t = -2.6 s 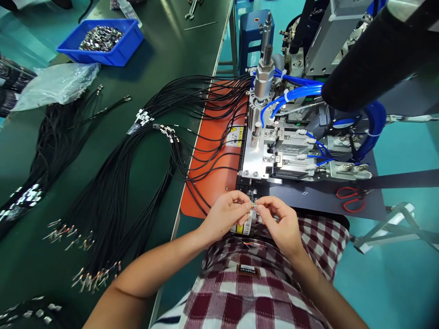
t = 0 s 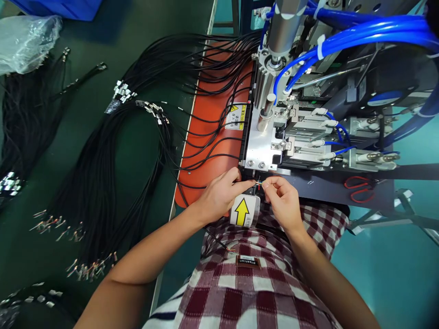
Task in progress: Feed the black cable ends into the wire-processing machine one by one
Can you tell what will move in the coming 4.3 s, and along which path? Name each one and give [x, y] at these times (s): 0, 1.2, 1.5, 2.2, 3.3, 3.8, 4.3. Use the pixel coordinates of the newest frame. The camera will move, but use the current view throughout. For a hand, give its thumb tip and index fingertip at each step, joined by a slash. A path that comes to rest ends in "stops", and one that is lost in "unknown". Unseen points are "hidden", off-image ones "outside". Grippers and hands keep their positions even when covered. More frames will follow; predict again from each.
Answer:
left hand: [246, 190]/[255, 182] [245, 189]/[255, 183] [245, 189]/[255, 182] [245, 189]/[252, 183] [244, 193]/[252, 183] [244, 189]/[254, 183] [237, 186]/[245, 184]

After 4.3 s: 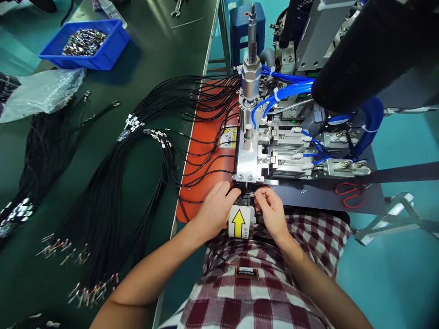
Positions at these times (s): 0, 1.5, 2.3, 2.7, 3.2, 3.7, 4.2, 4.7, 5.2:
black cable: [193, 203] [195, 207] [194, 204] [193, 206] [192, 207] [191, 186] stops
left hand: [233, 198]/[239, 196] [239, 201]/[251, 195] [229, 199]/[234, 196] [234, 200]/[241, 195] [225, 209]/[235, 193] [218, 202]/[221, 184] [221, 248]/[225, 246] [230, 222]/[233, 221] [251, 215]/[257, 219]
right hand: [256, 191]/[255, 198] [256, 190]/[255, 196] [255, 190]/[256, 198] [255, 191]/[256, 197] [266, 193]/[264, 199] [275, 203]/[274, 210] [286, 211]/[284, 218] [256, 224]/[254, 216] [267, 213]/[262, 214]

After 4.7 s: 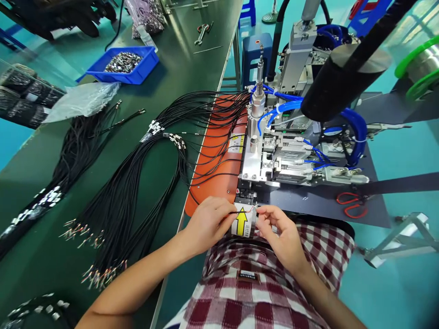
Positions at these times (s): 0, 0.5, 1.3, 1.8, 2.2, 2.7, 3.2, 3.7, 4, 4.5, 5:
left hand: [235, 215]/[237, 215] [254, 209]/[259, 214] [252, 207]/[252, 207] [252, 207]/[254, 203] [253, 208]/[250, 208] [255, 208]/[251, 209] [257, 210]/[251, 212] [255, 216]/[252, 219] [256, 218]/[254, 222] [254, 212]/[251, 217] [256, 211]/[251, 215]
right hand: [257, 219]/[256, 213] [268, 209]/[263, 210] [254, 210]/[254, 214] [253, 212]/[254, 216] [251, 213]/[253, 218] [252, 213]/[253, 219] [254, 207]/[256, 211] [253, 206]/[255, 215] [253, 210]/[256, 219] [259, 207]/[258, 214] [257, 211]/[257, 215]

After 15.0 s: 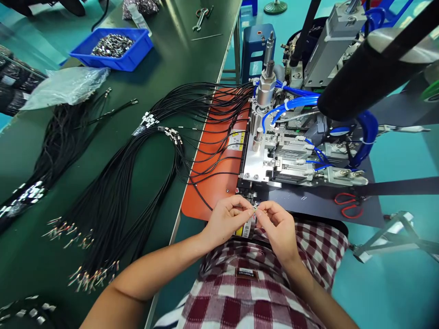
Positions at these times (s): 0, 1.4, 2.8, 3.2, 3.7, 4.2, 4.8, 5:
left hand: [260, 209]/[253, 213] [257, 209]/[252, 215] [244, 194]/[252, 193] stops
right hand: [256, 210]/[257, 214] [256, 211]/[257, 216] [258, 191]/[259, 198] stops

